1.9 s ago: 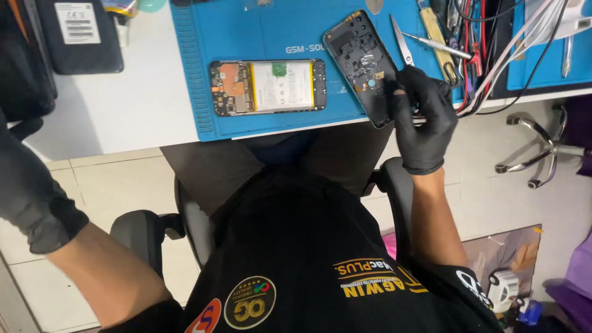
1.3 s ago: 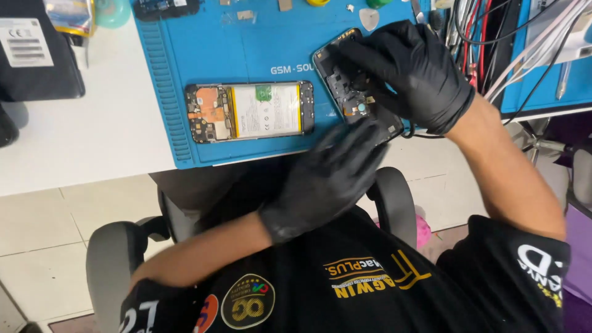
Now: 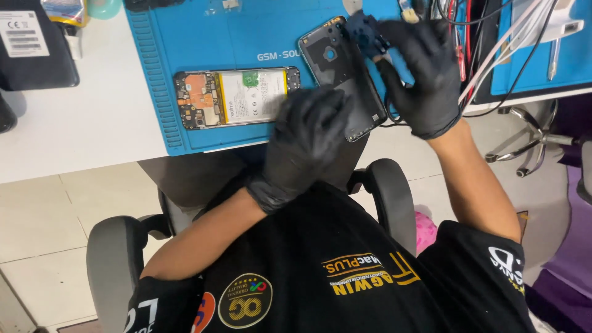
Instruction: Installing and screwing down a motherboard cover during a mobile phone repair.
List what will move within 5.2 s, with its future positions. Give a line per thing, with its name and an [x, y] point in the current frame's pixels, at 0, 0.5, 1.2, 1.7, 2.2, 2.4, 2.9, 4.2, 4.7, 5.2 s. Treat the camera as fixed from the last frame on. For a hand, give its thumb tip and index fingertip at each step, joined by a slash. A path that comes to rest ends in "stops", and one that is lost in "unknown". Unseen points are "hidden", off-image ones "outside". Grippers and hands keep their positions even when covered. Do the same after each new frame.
round blue fingerprint sensor with flex cable: hidden [339, 87] hidden hidden hidden [315, 81] [183, 92] [202, 103] hidden hidden
small metal plate holding screws: [348, 80] [351, 77] [363, 61] [350, 72] [357, 83] [375, 80] [338, 85] stops
left hand: [341, 118]/[354, 99] [336, 79]/[338, 56] [364, 94]/[356, 72] [343, 94]/[345, 81] [340, 88]/[341, 81] [304, 86]/[304, 80] [177, 86]/[162, 83] [192, 123]/[178, 110] [206, 120]/[201, 111] [206, 121]/[199, 109]
right hand: [377, 55]/[380, 29] [366, 82]/[368, 51] [378, 60]/[382, 50] [365, 77]/[374, 58] [374, 71]/[384, 59] [389, 68]/[397, 60] [360, 92]/[354, 81] [202, 82]/[196, 88] [200, 72]/[214, 70] [240, 80]/[209, 69]

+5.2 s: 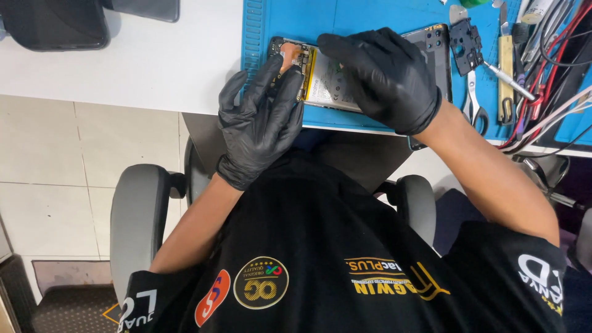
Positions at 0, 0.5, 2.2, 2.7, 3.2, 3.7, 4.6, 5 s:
black plastic motherboard cover: [465, 45] [465, 45] [465, 45] [460, 54] [435, 71] [438, 62] [289, 68] [288, 70]
left hand: [298, 94]/[302, 81] [301, 94]/[296, 72] [304, 89]/[301, 66] [279, 81]/[291, 62] [246, 86]/[244, 68] [226, 82]/[230, 66] [248, 86]/[252, 77] [255, 88]/[256, 78]
right hand: [349, 63]/[329, 44] [343, 77]/[337, 70] [544, 26]/[539, 38] [470, 70]/[510, 35] [428, 41]/[433, 31] [442, 69]/[471, 28] [298, 59]/[292, 29] [296, 65]/[292, 30]

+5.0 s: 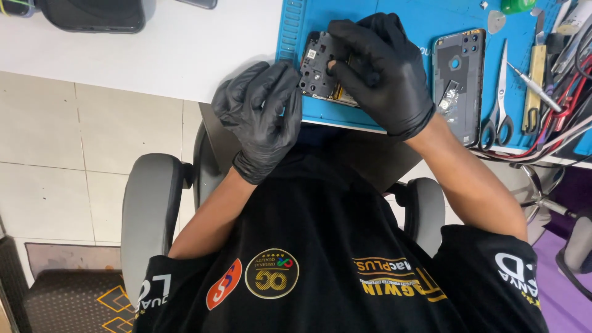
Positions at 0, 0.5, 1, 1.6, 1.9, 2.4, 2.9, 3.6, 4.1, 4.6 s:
left hand: [293, 83]/[296, 73] [295, 84]/[297, 76] [295, 85]/[299, 79] [292, 94]/[303, 78] [303, 120]/[305, 88] [305, 118]/[303, 87] [293, 86]/[310, 54] [309, 71]/[312, 45] [322, 72]/[323, 29] [321, 66]/[327, 30]
right hand: [335, 62]/[337, 26] [335, 64]/[339, 30] [334, 64]/[335, 32] [323, 76]/[335, 30] [325, 79]/[338, 34] [323, 92]/[334, 33] [324, 86]/[332, 32] [369, 53]/[377, 8] [350, 69]/[342, 17] [362, 69]/[349, 31]

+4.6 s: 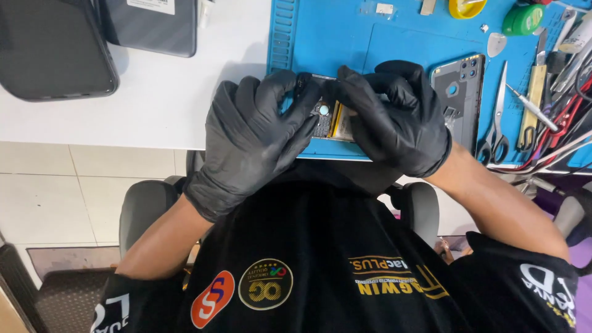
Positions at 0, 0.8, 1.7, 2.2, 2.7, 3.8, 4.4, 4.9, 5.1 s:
silver screwdriver with red cap: [535, 110] [537, 108] [549, 141] [527, 175] [410, 138] [402, 140] [373, 138] [375, 127] [378, 125]
left hand: [314, 112]/[318, 78] [336, 149]/[332, 89] [335, 133]/[329, 89] [337, 133]/[323, 90] [330, 133]/[324, 94] [330, 132]/[325, 91] [333, 135]/[324, 90] [332, 135]/[322, 89] [333, 136]/[320, 93]
right hand: [357, 112]/[343, 80] [545, 123]/[564, 118] [574, 129]/outside [562, 167]/[586, 154] [435, 131]/[456, 116] [418, 131]/[433, 124] [365, 135]/[366, 108] [376, 120]/[363, 87] [363, 124]/[357, 90]

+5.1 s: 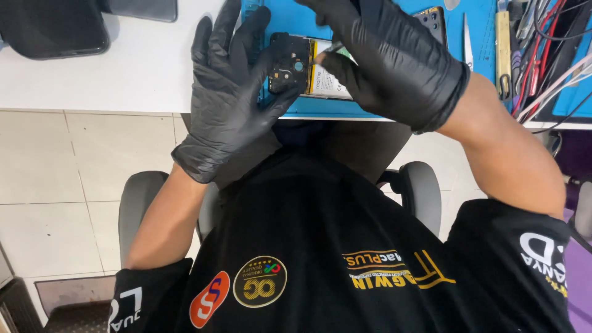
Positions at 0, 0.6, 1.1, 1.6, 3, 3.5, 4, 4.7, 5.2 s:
silver screwdriver with red cap: [334, 47] [492, 63] [501, 77] [393, 51] [379, 47] [364, 31] [349, 15] hidden hidden
left hand: [303, 82]/[285, 40] [314, 88]/[299, 38] [330, 91]/[312, 38] [325, 95]/[310, 39] [326, 97]/[308, 34] [325, 99]/[307, 35] [326, 95]/[305, 38] stops
right hand: [320, 48]/[304, 1] [491, 49]/[542, 22] [518, 64]/[556, 44] [409, 41]/[440, 12] [388, 33]/[406, 12] unknown

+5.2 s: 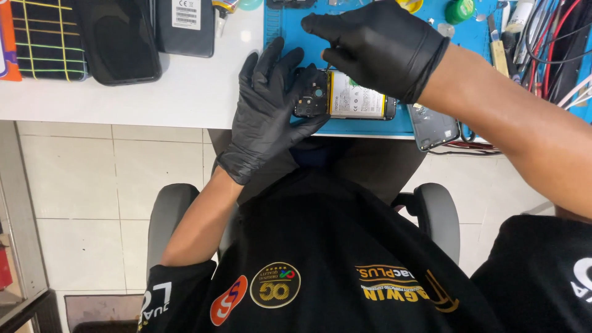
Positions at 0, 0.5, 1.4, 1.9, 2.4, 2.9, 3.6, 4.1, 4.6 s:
dark phone back housing: [432, 122] [432, 122] [432, 122] [432, 122] [471, 94] [451, 116] [448, 120] [438, 116] [434, 114]
silver screwdriver with red cap: hidden hidden [495, 118] [545, 137] [443, 101] [440, 98] [450, 99] [451, 101] [456, 104]
left hand: [329, 112]/[311, 67] [334, 113]/[316, 63] [358, 111]/[357, 87] [434, 96]/[419, 107] [428, 90]/[423, 88] [426, 92]/[422, 90] [427, 98]/[420, 98] [421, 96]/[433, 90] [407, 91]/[428, 89]

